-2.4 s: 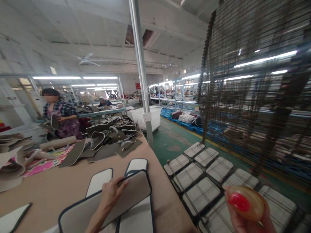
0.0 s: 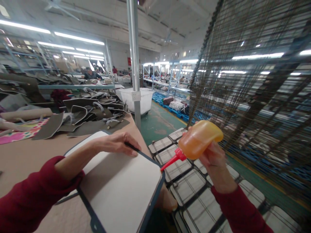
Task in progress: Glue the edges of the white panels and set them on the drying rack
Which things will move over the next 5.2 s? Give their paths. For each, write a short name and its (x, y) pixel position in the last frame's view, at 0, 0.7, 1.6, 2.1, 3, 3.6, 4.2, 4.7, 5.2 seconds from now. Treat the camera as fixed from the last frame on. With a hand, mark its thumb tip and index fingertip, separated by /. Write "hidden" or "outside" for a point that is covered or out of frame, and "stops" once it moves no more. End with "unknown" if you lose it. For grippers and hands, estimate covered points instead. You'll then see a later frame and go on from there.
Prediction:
glue bottle with red nozzle: (198, 141) (202, 143) (197, 148) (195, 150) (194, 154) (198, 153) (193, 145) (188, 140) (181, 144)
white panel with dark trim: (121, 186) (118, 183) (115, 183) (116, 179) (115, 174) (108, 180) (124, 177) (122, 177) (121, 179)
left hand: (137, 156)/(140, 158) (134, 153)/(134, 157) (131, 152)/(132, 155) (129, 151)/(131, 154) (127, 149)/(129, 151) (125, 146)/(127, 146) (127, 149)/(123, 153) (126, 150)/(122, 155) unknown
right hand: (210, 140)/(200, 125) (215, 143)/(207, 128) (209, 150)/(203, 136) (206, 152)/(198, 134) (205, 154)/(195, 134) (206, 156)/(207, 140) (199, 148)/(202, 137) (192, 141)/(196, 134) (186, 144)/(188, 136)

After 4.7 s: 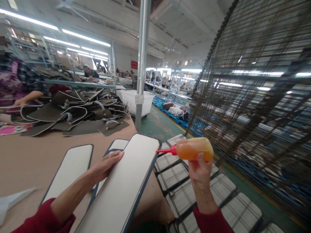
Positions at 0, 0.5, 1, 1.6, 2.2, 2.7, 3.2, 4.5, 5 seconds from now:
glue bottle with red nozzle: (193, 150) (186, 153) (184, 153) (183, 157) (183, 160) (182, 163) (182, 167) (186, 169) (185, 172)
white panel with dark trim: (122, 184) (120, 186) (118, 188) (117, 191) (123, 187) (127, 176) (129, 167) hidden (129, 151)
right hand: (198, 151)/(201, 144) (191, 154)/(192, 145) (190, 154)/(191, 145) (189, 158)/(189, 148) (190, 162)/(188, 153) (189, 165)/(188, 151) (190, 170)/(187, 152) (191, 172)/(195, 158) (189, 176)/(195, 164)

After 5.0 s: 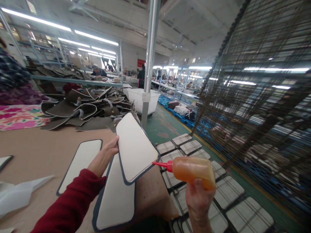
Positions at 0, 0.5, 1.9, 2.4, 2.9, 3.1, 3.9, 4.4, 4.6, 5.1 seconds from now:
glue bottle with red nozzle: (192, 170) (185, 164) (204, 137) (197, 150) (166, 161) (170, 157) (177, 168) (204, 146) (201, 145) (199, 144)
white panel with dark trim: (136, 148) hidden (139, 162) (132, 142) (146, 140) (151, 140) (142, 156) (133, 163) (128, 166) (111, 179)
right hand: (197, 175)/(203, 163) (195, 164)/(187, 156) (215, 138)/(211, 129) (206, 149)/(198, 145) (175, 159)/(168, 155) (180, 156)/(173, 151) (188, 166)/(179, 160) (216, 147)/(209, 139) (211, 145)/(207, 136) (210, 145)/(202, 132)

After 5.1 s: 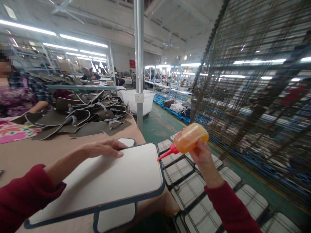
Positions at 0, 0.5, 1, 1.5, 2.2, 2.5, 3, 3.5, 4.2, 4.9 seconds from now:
glue bottle with red nozzle: (190, 138) (191, 141) (193, 145) (194, 147) (195, 148) (198, 149) (194, 150) (191, 150) (186, 153) (183, 156)
white panel with dark trim: (106, 181) (107, 179) (106, 180) (106, 180) (101, 186) (107, 186) (110, 187) (115, 187) (118, 187) (122, 186)
left hand: (124, 157)/(129, 161) (123, 156)/(130, 160) (122, 158)/(130, 160) (120, 157)/(130, 158) (119, 157)/(128, 158) (120, 157)/(129, 155) (121, 158)/(128, 156) (123, 159)/(128, 159) (126, 157)/(130, 158) (130, 155)/(130, 156)
right hand: (199, 139)/(192, 127) (202, 141)/(193, 128) (203, 146)/(193, 132) (204, 148)/(193, 131) (207, 150)/(198, 132) (206, 152)/(203, 139) (201, 154)/(201, 142) (195, 153)/(198, 143) (192, 155)/(192, 145) (189, 157)/(189, 146)

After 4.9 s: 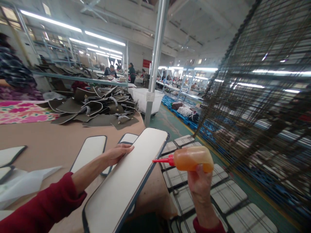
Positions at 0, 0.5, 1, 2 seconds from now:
glue bottle with red nozzle: (191, 159) (189, 160) (185, 161) (180, 164)
white panel with dark trim: (127, 179) (129, 177) (132, 169) (134, 157)
left hand: (138, 150)/(137, 151) (139, 146)/(138, 148) (138, 142)/(138, 143) (135, 137)/(135, 138)
right hand: (198, 162)/(198, 151) (195, 163)/(195, 150) (191, 163)/(192, 151) (185, 167)/(187, 151)

